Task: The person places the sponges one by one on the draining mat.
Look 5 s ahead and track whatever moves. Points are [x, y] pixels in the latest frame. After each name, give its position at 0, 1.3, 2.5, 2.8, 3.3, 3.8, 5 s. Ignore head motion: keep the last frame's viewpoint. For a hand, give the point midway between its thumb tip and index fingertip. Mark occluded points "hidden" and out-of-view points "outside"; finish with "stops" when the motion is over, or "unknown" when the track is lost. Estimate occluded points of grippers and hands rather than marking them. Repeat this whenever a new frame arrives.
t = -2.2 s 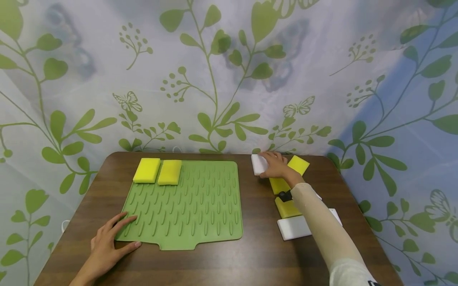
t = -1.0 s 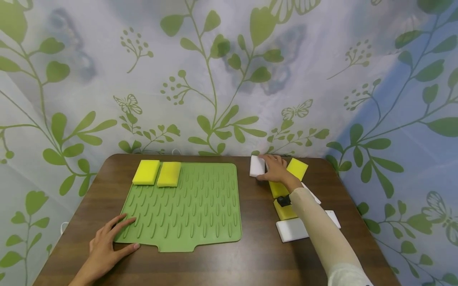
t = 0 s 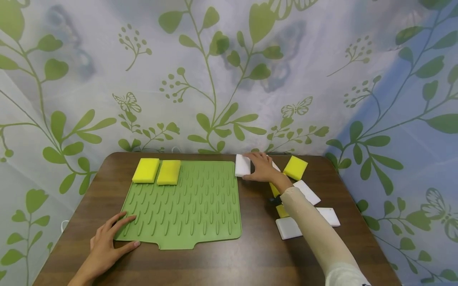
white sponge: [243, 165] [224, 168] [208, 171] [202, 172] [196, 173] [190, 174] [189, 173]
right hand: [246, 166] [227, 169] [210, 172] [204, 172] [199, 174] [193, 174] [191, 174]

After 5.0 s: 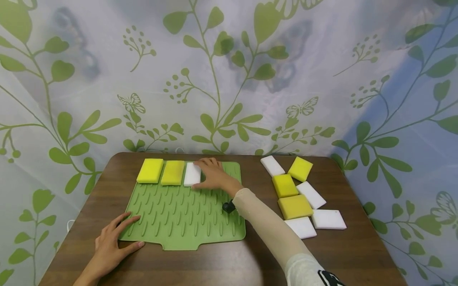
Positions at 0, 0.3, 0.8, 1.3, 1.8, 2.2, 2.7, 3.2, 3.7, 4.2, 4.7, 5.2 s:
white sponge: [273, 166] [273, 166] [273, 166] [273, 166] [273, 166] [273, 166] [263, 166] [261, 166] [260, 165] [256, 164] [248, 163] [238, 164]
right hand: [195, 175] [197, 175] [203, 175] [216, 174] [235, 169] [253, 163] [258, 165] [263, 165] [264, 165] [260, 164] [252, 163] [241, 164]

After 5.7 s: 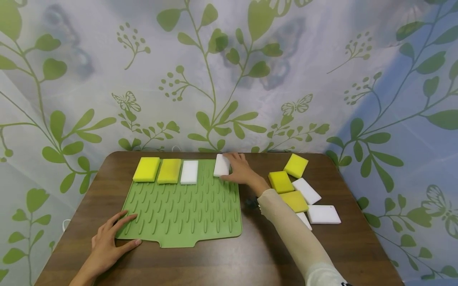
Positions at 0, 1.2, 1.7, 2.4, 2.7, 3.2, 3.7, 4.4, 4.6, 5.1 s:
white sponge: [222, 166] [208, 172] stops
right hand: [224, 166] [210, 172] [210, 172] [211, 172] [215, 171] [235, 166] [258, 162] [289, 161] [294, 163] [302, 166]

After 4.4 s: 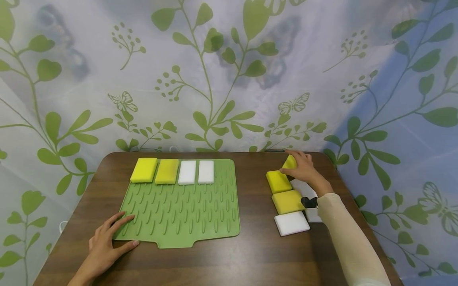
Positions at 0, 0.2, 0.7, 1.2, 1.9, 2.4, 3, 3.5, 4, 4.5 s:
bright yellow sponge: [291, 164] [291, 164] [293, 164] [293, 164] [292, 158] [282, 157] [263, 157] [244, 163] [230, 168] [226, 170]
right hand: [287, 160] [292, 162] [300, 165] [301, 165] [300, 159] [289, 156] [270, 158] [251, 162] [236, 168] [231, 170]

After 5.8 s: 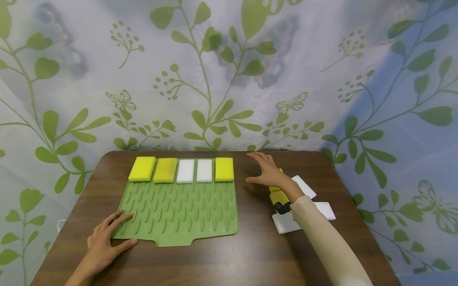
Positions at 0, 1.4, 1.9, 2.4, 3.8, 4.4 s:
yellow sponge: [276, 183] [276, 177] [275, 177] [273, 175] [222, 170] [194, 178]
right hand: [250, 167] [281, 175] [282, 176] [281, 174] [230, 170] [202, 177]

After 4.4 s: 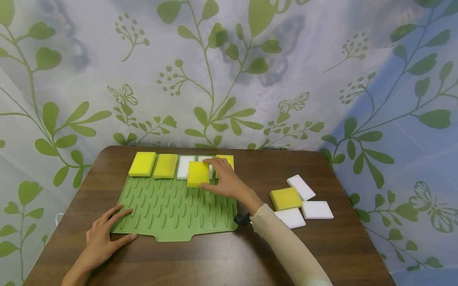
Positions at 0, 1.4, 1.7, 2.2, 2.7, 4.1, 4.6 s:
yellow sponge: [198, 175] [143, 187] [131, 190] stops
right hand: [204, 174] [148, 187] [138, 190] [135, 190] [135, 190] [178, 173] [207, 169]

